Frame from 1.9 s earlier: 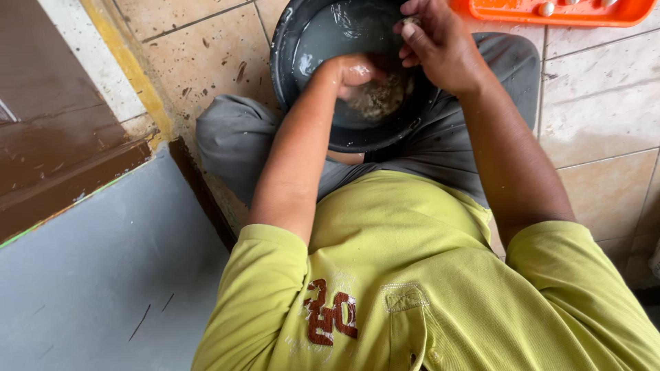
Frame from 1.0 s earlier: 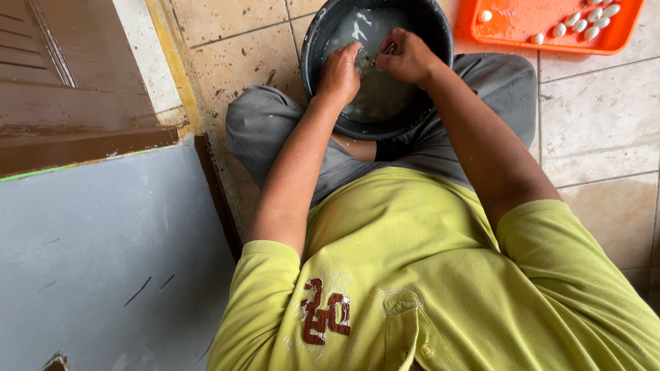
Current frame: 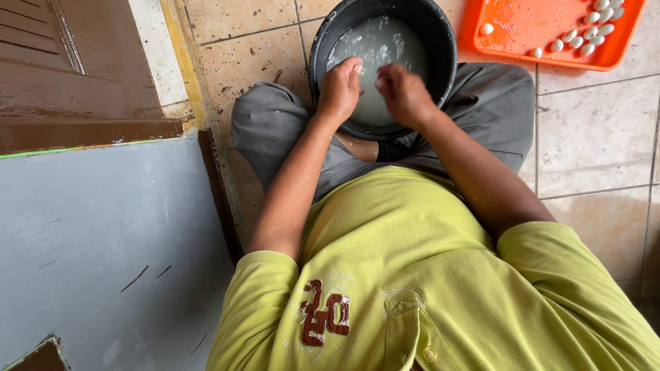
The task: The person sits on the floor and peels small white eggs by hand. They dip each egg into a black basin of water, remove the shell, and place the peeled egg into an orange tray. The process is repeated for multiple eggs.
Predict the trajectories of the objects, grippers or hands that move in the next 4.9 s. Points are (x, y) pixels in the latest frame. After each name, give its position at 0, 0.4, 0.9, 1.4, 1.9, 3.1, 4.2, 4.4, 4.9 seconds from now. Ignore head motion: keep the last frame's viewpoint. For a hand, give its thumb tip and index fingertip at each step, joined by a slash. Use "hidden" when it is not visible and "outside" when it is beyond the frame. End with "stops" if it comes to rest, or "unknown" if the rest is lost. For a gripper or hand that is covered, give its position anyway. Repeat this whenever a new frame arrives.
small quail egg: hidden hidden hidden (405, 36) (381, 48) (388, 49) (390, 45) (391, 47) (401, 45)
left hand: (356, 69)/(360, 59) (343, 60)/(352, 57) (354, 60)/(361, 57) (401, 47)/(396, 30) (377, 54)/(379, 39) (391, 52)/(388, 46) (384, 54)/(390, 37) (389, 55)/(392, 35) (398, 56)/(399, 37)
right hand: (377, 92)/(376, 84) (361, 132)/(364, 130) (371, 124)/(365, 121) (419, 31)/(415, 33) (395, 50)/(393, 40) (396, 42)/(398, 36) (422, 40)/(409, 30) (401, 45)/(401, 40) (411, 34)/(411, 30)

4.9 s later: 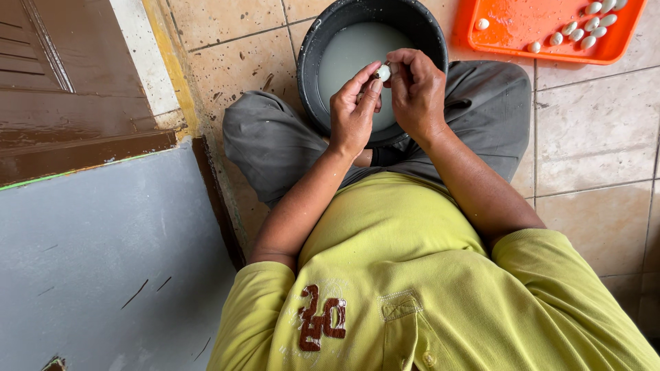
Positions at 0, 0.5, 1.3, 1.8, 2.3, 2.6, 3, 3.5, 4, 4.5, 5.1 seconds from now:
small quail egg: (383, 72) (372, 69) (378, 80) (375, 77) (388, 87) (386, 86) (381, 82) (389, 88) (380, 85) (382, 95) (375, 85)
left hand: (380, 83)/(381, 63) (363, 81)/(367, 62) (376, 86)/(379, 67) (368, 84)/(369, 68) (390, 98)/(386, 85) (381, 95)/(380, 79) (370, 88)/(377, 72) (383, 93)/(387, 75) (378, 89)/(387, 76) (383, 102)/(384, 80) (372, 93)/(377, 80)
right hand: (392, 63)/(392, 58) (384, 72)/(385, 64) (392, 76)/(388, 66) (389, 80)/(389, 72) (397, 80)/(394, 75) (403, 80)/(398, 76) (395, 81)/(392, 76) (396, 81)/(396, 74) (400, 84)/(397, 76) (390, 90)/(387, 88) (401, 76)/(400, 72)

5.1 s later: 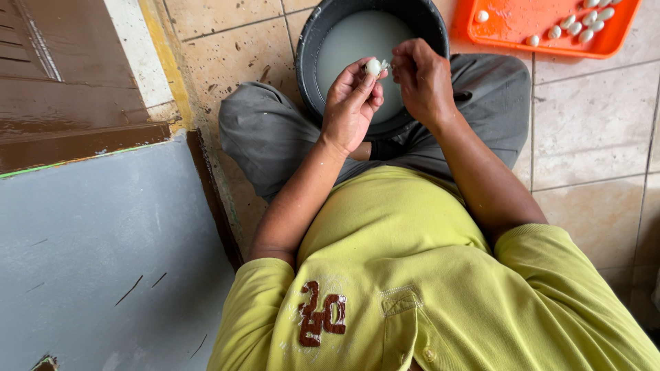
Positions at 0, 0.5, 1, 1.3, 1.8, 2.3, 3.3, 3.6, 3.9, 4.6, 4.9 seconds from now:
small quail egg: (372, 67) (374, 76) (375, 77) (379, 82) (372, 71) (380, 80) (392, 74) hidden hidden hidden hidden
small quail egg: hidden hidden hidden hidden hidden hidden hidden hidden hidden (387, 54) (378, 70)
left hand: (369, 75)/(374, 62) (372, 76)/(375, 69) (375, 77)/(381, 62) (381, 84)/(385, 66) (363, 75)/(371, 57) (375, 81)/(384, 65) (361, 72)/(362, 67) (355, 62)/(362, 55) (362, 66)/(362, 66) (382, 50)/(391, 43) (368, 75)/(353, 53)
right hand: (398, 59)/(397, 54) (385, 73)/(383, 67) (388, 74)/(385, 67) (386, 71)/(383, 71) (386, 73)/(391, 62) (390, 69)/(385, 70) (397, 68)/(391, 57) (382, 71)/(379, 60) (392, 70)/(387, 66) (399, 75)/(402, 49) (369, 100)/(369, 90)

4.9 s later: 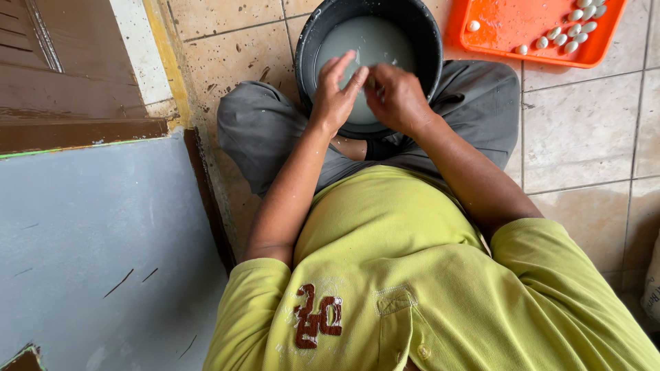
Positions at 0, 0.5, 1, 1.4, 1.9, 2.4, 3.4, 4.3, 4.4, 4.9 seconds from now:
small quail egg: (376, 60) (362, 84) (363, 73) (372, 74) (372, 74) (377, 79) (369, 72) (376, 70) (376, 73) (379, 78)
left hand: (366, 67)/(352, 46) (347, 73)/(349, 63) (364, 72)/(362, 61) (363, 72)/(368, 57) (364, 76)/(372, 62) (368, 80)/(381, 68) (371, 82)/(364, 70) (366, 78)/(369, 64) (367, 80)/(371, 66) (370, 75)/(376, 67)
right hand: (367, 89)/(367, 79) (359, 89)/(361, 86) (375, 74)/(373, 67) (383, 66)/(387, 64) (395, 68)/(391, 59) (386, 72)/(387, 66) (379, 75)/(381, 68) (384, 75)/(384, 62) (385, 65)/(382, 61) (391, 65)/(394, 61)

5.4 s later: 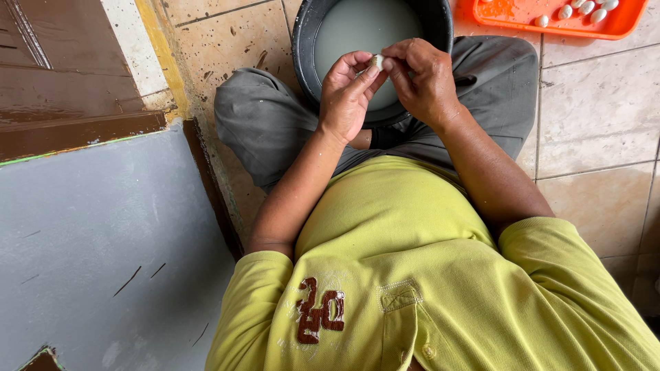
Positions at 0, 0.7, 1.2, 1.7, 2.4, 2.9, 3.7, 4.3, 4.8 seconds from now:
small quail egg: hidden hidden hidden hidden hidden (471, 32) outside hidden hidden
small quail egg: (377, 63) (374, 70) (376, 73) (379, 86) (383, 112) (387, 85) hidden hidden hidden
left hand: (372, 66)/(370, 58) (360, 65)/(370, 54) (365, 65)/(372, 67) (364, 81)/(375, 81) (393, 108)/(394, 93) (378, 82)/(387, 67) (386, 7)/outside (359, 24)/(353, 21) (354, 32)/(347, 33)
right hand: (389, 63)/(391, 54) (400, 58)/(395, 45) (383, 60)/(382, 54) (387, 76)/(390, 71) (397, 107)/(399, 107) (470, 34)/(464, 29) outside (367, 18)/(370, 14) (371, 41)/(376, 36)

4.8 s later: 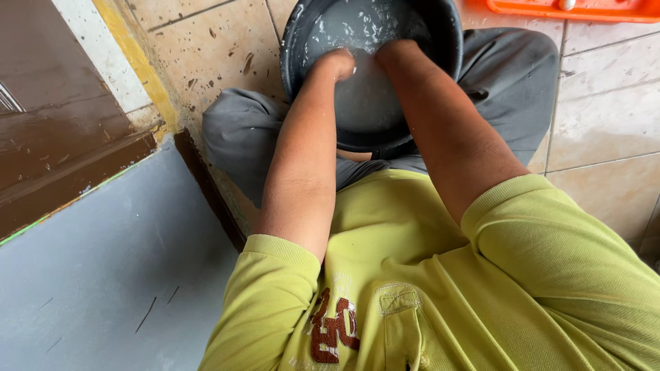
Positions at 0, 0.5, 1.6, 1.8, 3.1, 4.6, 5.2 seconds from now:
round black basin: (371, 60) (372, 65) (370, 79) (371, 77) (378, 53) stops
clump of eggshell pieces: hidden (357, 107) (371, 124) (390, 121) hidden hidden hidden
right hand: (372, 66)/(377, 56) (356, 79)/(363, 70) (375, 120)/(369, 109) (376, 120)/(371, 117) (386, 34)/(396, 17) (370, 146)/(374, 134) (400, 105)/(393, 103)

